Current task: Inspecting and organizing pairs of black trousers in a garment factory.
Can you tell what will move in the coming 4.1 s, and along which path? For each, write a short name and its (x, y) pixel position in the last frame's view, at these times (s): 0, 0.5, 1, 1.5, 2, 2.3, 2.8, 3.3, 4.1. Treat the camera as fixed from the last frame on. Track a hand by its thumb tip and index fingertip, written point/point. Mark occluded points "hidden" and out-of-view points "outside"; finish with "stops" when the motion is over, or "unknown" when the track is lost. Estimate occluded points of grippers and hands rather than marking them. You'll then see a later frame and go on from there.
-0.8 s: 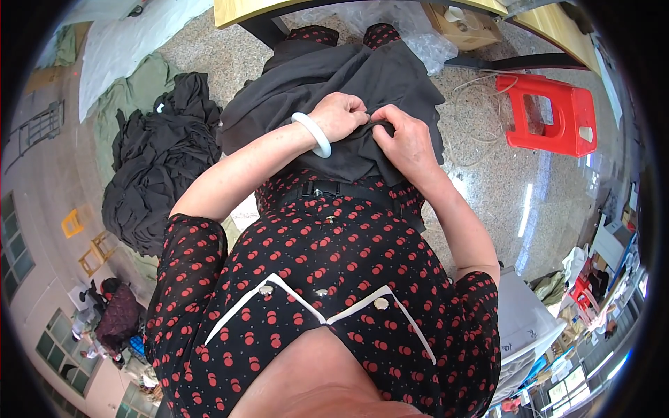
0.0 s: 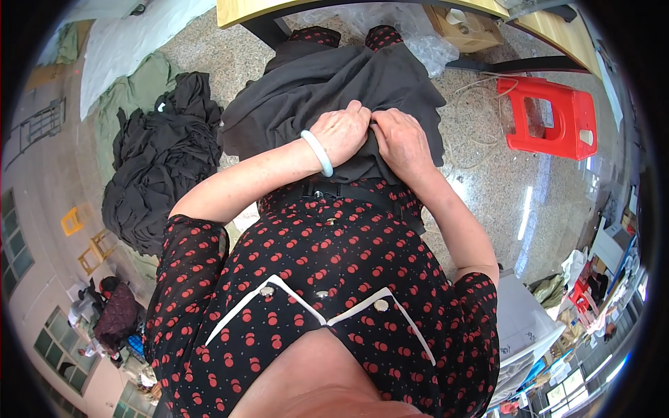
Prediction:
left hand: (360, 128)/(359, 121) (360, 120)/(356, 119) (367, 125)/(359, 120) (368, 118)/(365, 120) (368, 125)/(361, 121) (362, 123)/(359, 121) (355, 120)/(356, 116) (368, 125)/(359, 120) (395, 122)/(390, 114)
right hand: (376, 127)/(377, 121) (380, 131)/(377, 124) (382, 136)/(379, 129) (384, 130)/(381, 120) (382, 127)/(381, 119) (378, 127)/(377, 118) (377, 127)/(375, 120) (401, 141)/(408, 131) (415, 133)/(411, 130)

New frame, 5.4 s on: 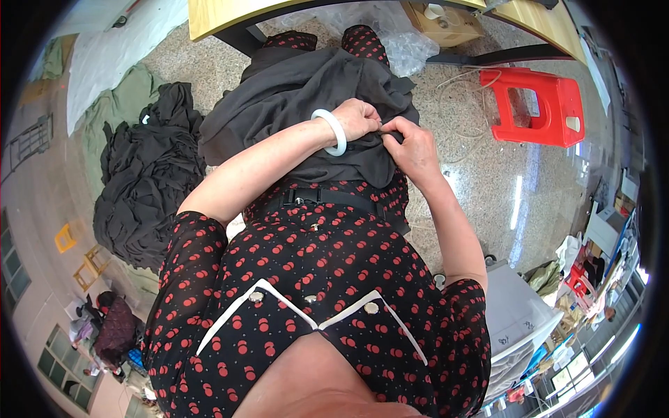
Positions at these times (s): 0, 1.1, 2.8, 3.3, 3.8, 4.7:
black trousers: hidden hidden (324, 107) (324, 113) (327, 98) (326, 130)
right hand: (389, 136)/(389, 130) (388, 140)/(389, 131) (398, 102)/(396, 82) (407, 122)/(406, 114) (405, 74)/(403, 65) (403, 186)/(404, 177)

